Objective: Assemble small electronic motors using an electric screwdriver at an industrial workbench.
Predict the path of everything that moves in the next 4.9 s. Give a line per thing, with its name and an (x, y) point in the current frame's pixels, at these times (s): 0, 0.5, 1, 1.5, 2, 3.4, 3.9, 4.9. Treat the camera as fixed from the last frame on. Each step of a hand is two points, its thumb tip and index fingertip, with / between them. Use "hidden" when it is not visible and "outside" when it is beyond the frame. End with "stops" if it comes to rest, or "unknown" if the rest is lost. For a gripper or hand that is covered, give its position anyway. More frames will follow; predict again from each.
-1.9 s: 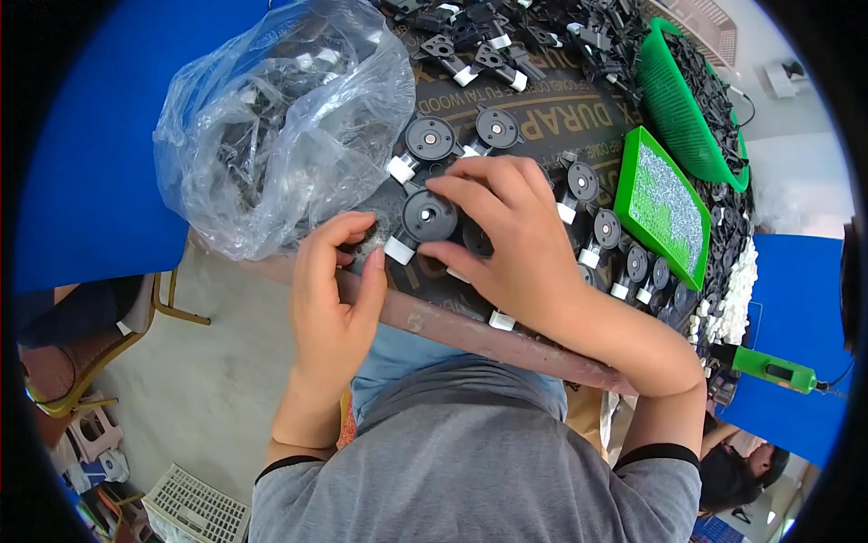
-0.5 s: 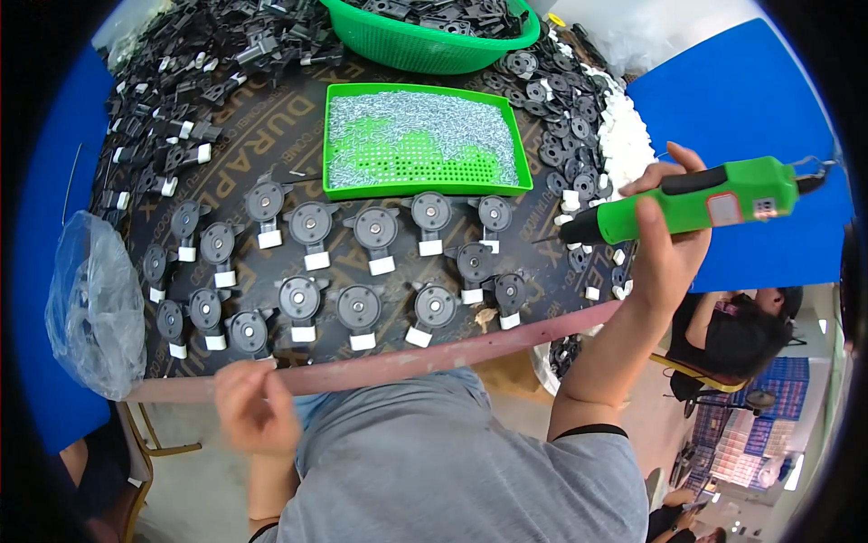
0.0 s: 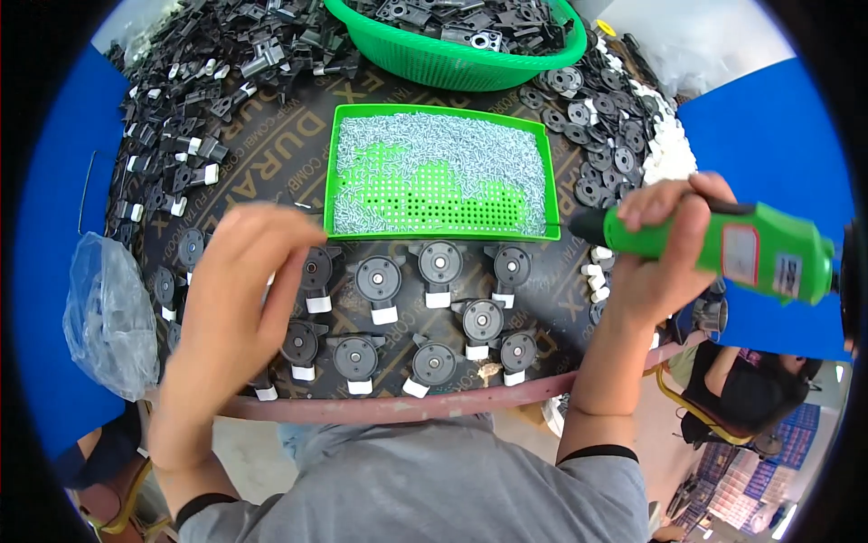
green electric screwdriver: (712, 244) (711, 240) (711, 244) (714, 250) (718, 261) (712, 261) stops
left hand: (297, 254)/(310, 229) (334, 227)/(340, 209) (346, 198)/(340, 196) (443, 186)/(489, 195) (456, 203)/(477, 219) (462, 212)/(489, 203) (452, 272)/(479, 209) (334, 208)/(368, 217)
right hand: (684, 203)/(698, 170) (678, 194)/(713, 171) (685, 200)/(712, 176) (691, 203)/(721, 184) (694, 215)/(726, 191) (684, 209)/(712, 184) (690, 217)/(722, 193) (681, 212)/(716, 191)

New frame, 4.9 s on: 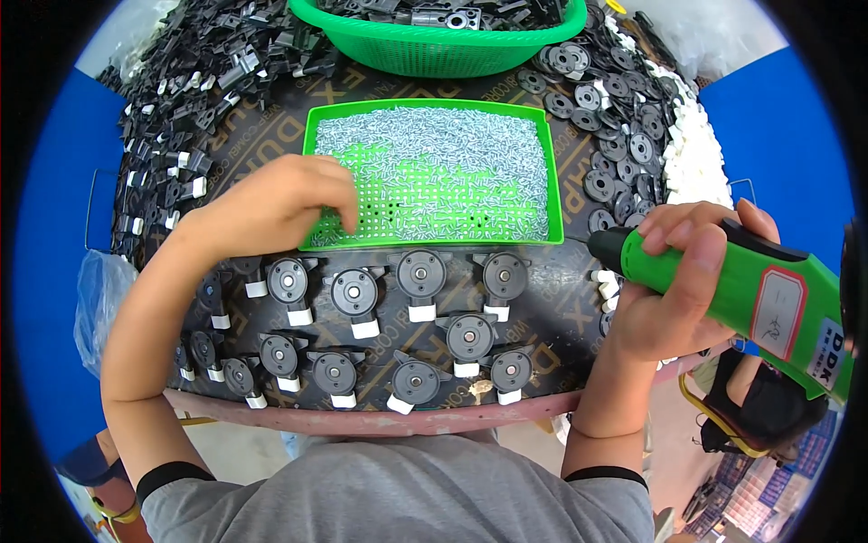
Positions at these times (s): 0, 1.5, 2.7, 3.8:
left hand: (314, 216)/(349, 224) (454, 255)/(497, 205) (422, 239)/(446, 205) (343, 294)/(357, 235)
right hand: (705, 221)/(750, 192) (685, 203)/(729, 175) (680, 205)/(725, 177) (710, 212)/(746, 186)

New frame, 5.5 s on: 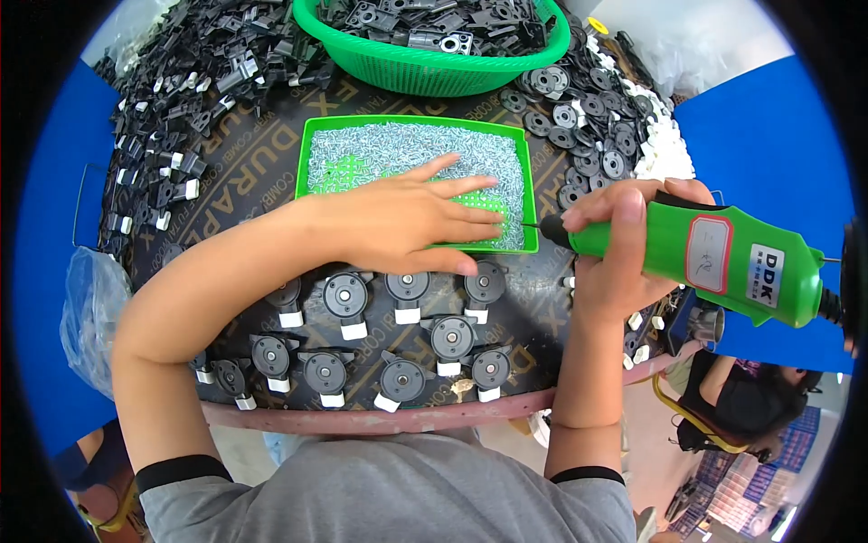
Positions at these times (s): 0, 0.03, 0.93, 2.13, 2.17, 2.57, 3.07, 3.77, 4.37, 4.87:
green electric screwdriver: (689, 250) (687, 249) (654, 239) (662, 302) (663, 302) (654, 304) (642, 306) (670, 219) (643, 200) (671, 317)
left hand: (471, 277)/(492, 231) (472, 277)/(493, 233) (428, 278)/(449, 246) (459, 320)/(466, 268) (465, 313)/(468, 268) (476, 299)/(500, 253) (471, 301)/(492, 263) (477, 305)/(480, 264) (478, 300)/(477, 262) (488, 303)/(490, 262)
right hand: (616, 186)/(671, 170) (613, 188)/(667, 171) (585, 188)/(633, 164) (628, 273)/(638, 201) (629, 273)/(643, 203) unknown

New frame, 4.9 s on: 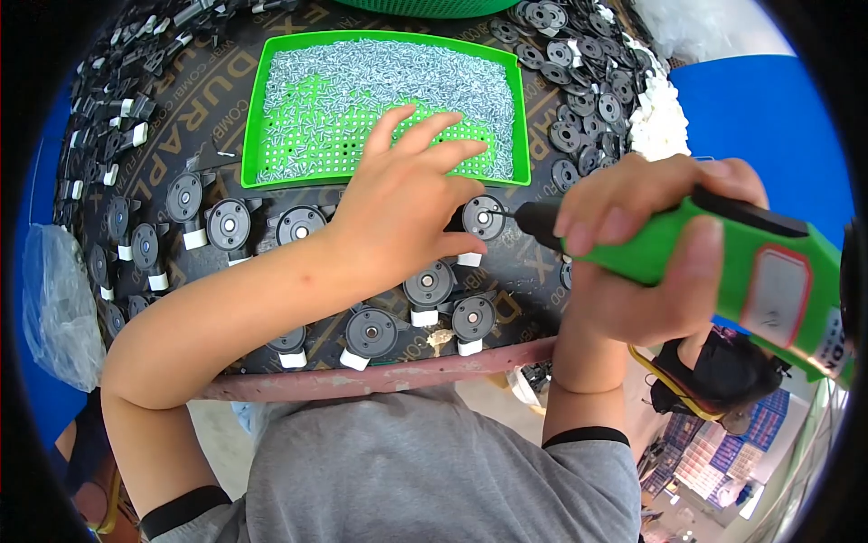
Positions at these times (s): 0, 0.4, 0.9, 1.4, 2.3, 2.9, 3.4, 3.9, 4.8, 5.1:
green electric screwdriver: (719, 266) (693, 239) (730, 254) (671, 134) (697, 308) (692, 296) (698, 146) (665, 120) (657, 357) (653, 337)
round black motor with white tab: (429, 282) (429, 282) (429, 282) (429, 282) (429, 282) (429, 282) (429, 282) (428, 279) (440, 253) (441, 252)
left hand: (469, 242)/(472, 196) (468, 235)/(470, 197) (469, 240)/(465, 202) (472, 241)/(465, 193) (476, 235)/(464, 199) (474, 235)/(464, 201) (455, 235)/(454, 195) (419, 298)/(432, 257) (433, 276)/(439, 232) (427, 282)/(442, 227)
right hand: (723, 229)/(716, 133) (632, 193)/(633, 125) (706, 216)/(707, 128) (605, 89)/(618, 65) (651, 268)/(663, 187) (629, 250)/(636, 172) (643, 101)/(649, 68) (602, 79)/(612, 58) (616, 345)/(637, 225) (610, 325)/(621, 205)

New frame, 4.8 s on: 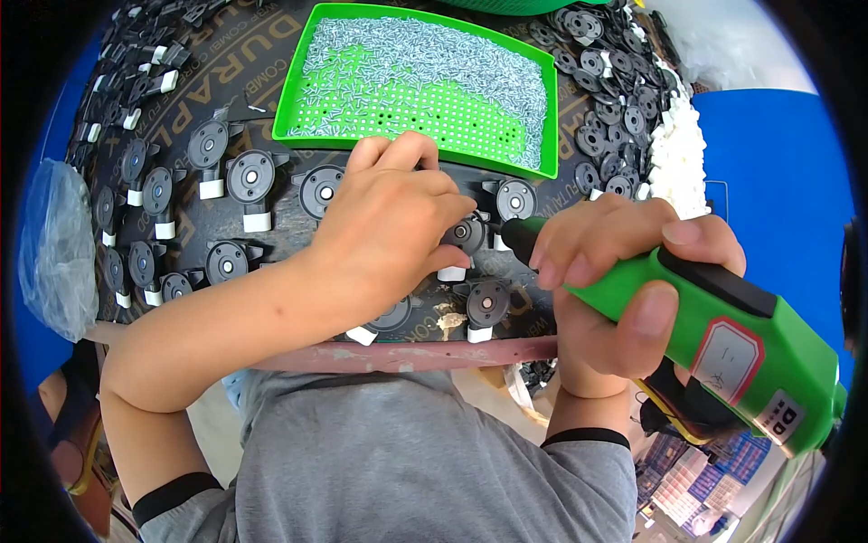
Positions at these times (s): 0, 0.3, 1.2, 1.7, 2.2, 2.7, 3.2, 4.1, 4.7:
green electric screwdriver: (692, 326) (688, 305) (687, 149) (740, 271) (681, 290) (707, 291) (692, 151) (683, 362) (688, 354)
right hand: (655, 310)/(674, 203) (651, 290)/(660, 185) (628, 96)/(640, 67) (756, 252)/(762, 164) (620, 257)/(630, 151) (679, 298)/(681, 179) (632, 99)/(644, 73) (617, 370)/(649, 258) (579, 358)/(590, 279)

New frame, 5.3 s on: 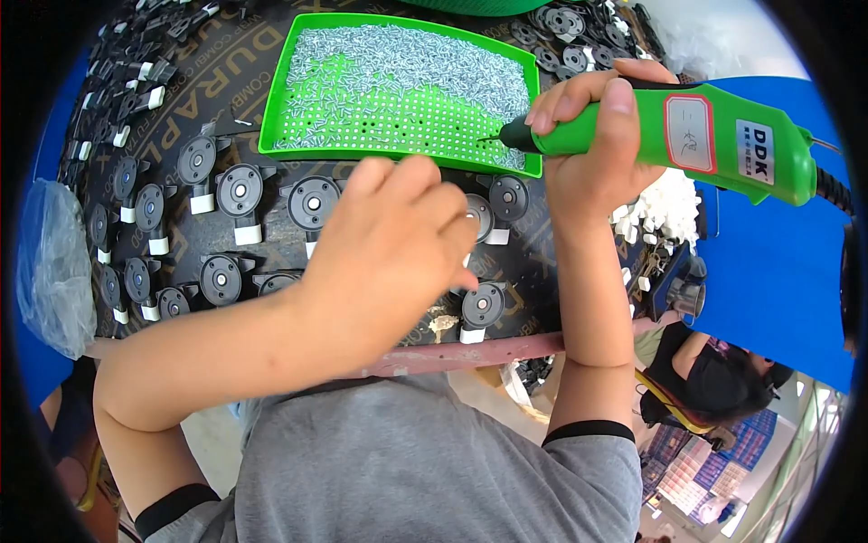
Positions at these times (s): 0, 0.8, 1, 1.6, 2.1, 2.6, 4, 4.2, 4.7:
green electric screwdriver: (667, 136) (668, 130) (733, 223) (670, 415) (669, 372) (688, 149) (648, 409) (649, 405) (709, 200)
left hand: (450, 290)/(468, 231) (473, 346)/(478, 291) (480, 341)/(482, 285) (476, 328)/(491, 281) (474, 327)/(484, 279) (475, 336)/(475, 274) (468, 320)/(464, 280) (467, 315)/(463, 276) (473, 323)/(468, 269)
right hand: (608, 84)/(622, 59) (612, 83)/(629, 62) (764, 205)/(755, 135) (620, 414)/(666, 340) (620, 358)/(647, 291) (645, 100)/(652, 74) (585, 431)/(626, 352) (557, 430)/(597, 350) (723, 168)/(702, 110)

